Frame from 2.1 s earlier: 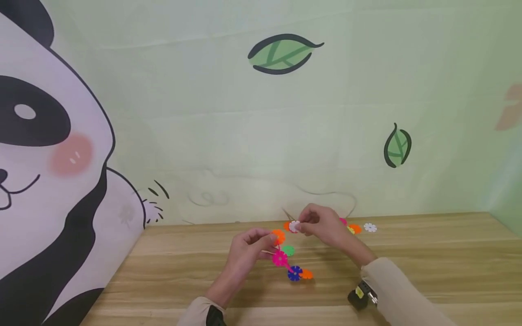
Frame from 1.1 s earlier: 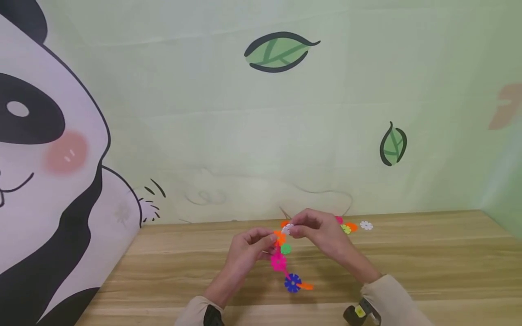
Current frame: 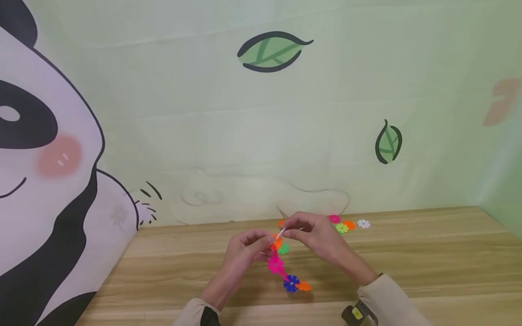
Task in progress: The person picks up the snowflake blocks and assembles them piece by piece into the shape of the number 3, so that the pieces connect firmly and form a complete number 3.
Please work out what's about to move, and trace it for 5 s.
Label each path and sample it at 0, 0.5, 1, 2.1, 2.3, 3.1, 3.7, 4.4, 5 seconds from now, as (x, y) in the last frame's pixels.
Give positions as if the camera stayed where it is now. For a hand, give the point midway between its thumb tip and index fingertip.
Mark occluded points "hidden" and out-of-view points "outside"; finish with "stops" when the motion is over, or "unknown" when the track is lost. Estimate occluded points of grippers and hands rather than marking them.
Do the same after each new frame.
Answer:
orange snowflake block: (281, 224) (281, 224) (281, 224) (288, 226) (288, 226) (288, 228) (294, 217) (290, 219) (287, 223)
right hand: (277, 227) (276, 226) (282, 222) (282, 220) (281, 223) (285, 221) (290, 212) (287, 212) (283, 217)

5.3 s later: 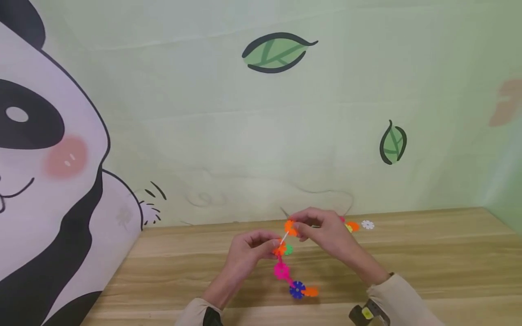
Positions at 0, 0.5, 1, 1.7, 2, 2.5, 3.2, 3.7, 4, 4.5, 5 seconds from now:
multicolored snowflake block chain: (282, 271) (279, 273) (278, 273) (289, 268) (294, 271) (291, 272) (290, 271) (291, 273) (292, 274) (293, 278) (293, 283)
white snowflake block: (285, 238) (283, 239) (282, 240) (285, 240) (283, 248) (279, 249) (278, 248) (278, 248) stops
orange snowflake block: (291, 227) (290, 230) (289, 232) (288, 229) (283, 236) (280, 238) stops
green snowflake block: hidden hidden hidden hidden hidden (318, 232) (318, 232) (316, 229) (313, 227) (293, 228) (290, 231)
right hand: (286, 220) (285, 222) (284, 223) (285, 222) (282, 229) (296, 214) (309, 224) (309, 225) (305, 222) (292, 222) (289, 226)

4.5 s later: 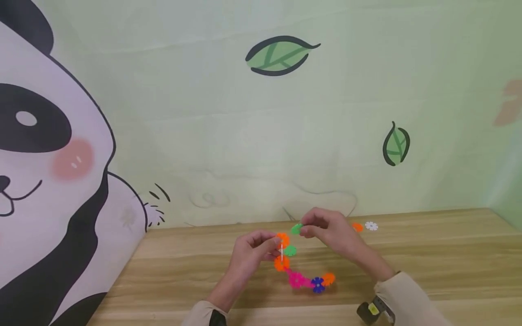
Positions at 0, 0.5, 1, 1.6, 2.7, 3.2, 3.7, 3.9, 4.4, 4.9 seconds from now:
multicolored snowflake block chain: (297, 280) (297, 285) (297, 288) (297, 290) (296, 294) (305, 287) (310, 280) (309, 282) (306, 281) (304, 282)
white snowflake block: (281, 252) (282, 253) (281, 256) (281, 257) (281, 262) (285, 260) (291, 264) (288, 264) stops
orange snowflake block: (283, 240) (283, 242) (284, 243) (283, 246) (283, 248) (286, 247) (287, 255) (286, 254) stops
green snowflake block: (297, 229) (293, 233) (291, 235) (290, 238) (289, 241) (292, 238) (291, 242) stops
right hand: (295, 224) (292, 227) (290, 230) (290, 231) (290, 233) (288, 231) (285, 233) (287, 230) (299, 214) (294, 225)

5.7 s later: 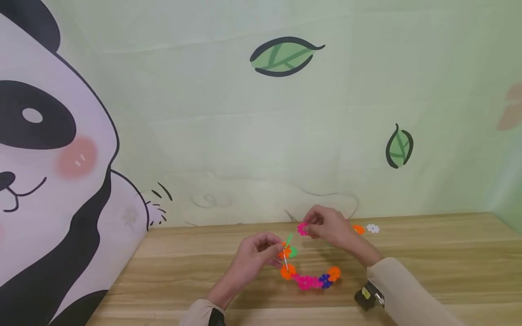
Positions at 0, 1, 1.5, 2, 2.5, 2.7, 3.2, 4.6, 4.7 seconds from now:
multicolored snowflake block chain: (303, 283) (296, 285) (294, 287) (293, 289) (294, 286) (297, 281) (304, 278) (299, 284) (299, 284)
orange snowflake block: (285, 252) (283, 251) (283, 252) (282, 252) (282, 251) (283, 248) (282, 257) (277, 260) (277, 260)
green snowflake block: (290, 240) (290, 240) (288, 242) (289, 243) (288, 241) (288, 239) (286, 246) (281, 250) (281, 250)
pink snowflake block: (303, 229) (299, 230) (297, 234) (296, 234) (295, 232) (293, 230) (289, 235) (285, 239) (285, 239)
right hand: (299, 222) (294, 221) (292, 224) (291, 225) (289, 223) (289, 222) (287, 227) (316, 212) (317, 213)

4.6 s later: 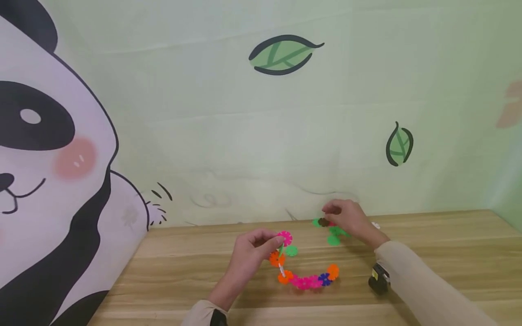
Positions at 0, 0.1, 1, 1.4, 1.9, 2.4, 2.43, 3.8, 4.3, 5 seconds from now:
multicolored snowflake block chain: (299, 283) (299, 283) (300, 283) (300, 283) (300, 283) (301, 287) (301, 288) (304, 294) (310, 287) (309, 288)
white snowflake block: (281, 269) (281, 269) (282, 270) (282, 270) (282, 270) (282, 272) (282, 273) (283, 277) (290, 279) (290, 280)
orange snowflake block: (277, 259) (277, 259) (278, 260) (278, 260) (278, 259) (278, 261) (277, 261) (278, 266) (283, 270) (283, 271)
pink snowflake block: (332, 224) (332, 224) (332, 227) (331, 228) (319, 223) (303, 226) (302, 227) (297, 236) (295, 239) (293, 239)
right hand: (316, 210) (318, 212) (324, 222) (324, 222) (313, 217) (299, 222) (298, 223) (291, 231) (289, 232) (315, 223)

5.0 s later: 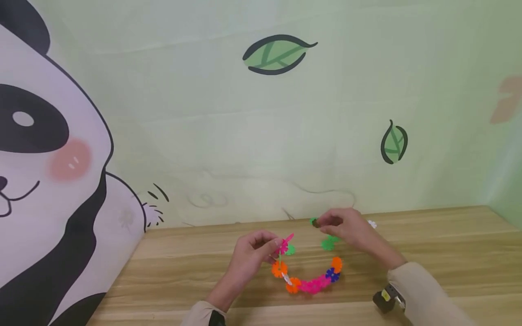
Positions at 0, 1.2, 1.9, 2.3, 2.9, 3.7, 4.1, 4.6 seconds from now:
pink snowflake block: (282, 246) (281, 246) (281, 246) (282, 246) (281, 248) (279, 255) (277, 256) (275, 257)
pink snowflake block: (290, 238) (289, 238) (289, 237) (289, 238) (289, 241) (285, 245) (282, 246) (280, 247)
green snowflake block: (328, 245) (325, 239) (300, 228) (300, 230) (297, 234) (289, 235) stops
right hand: (311, 222) (315, 230) (297, 222) (296, 224) (292, 227) stops

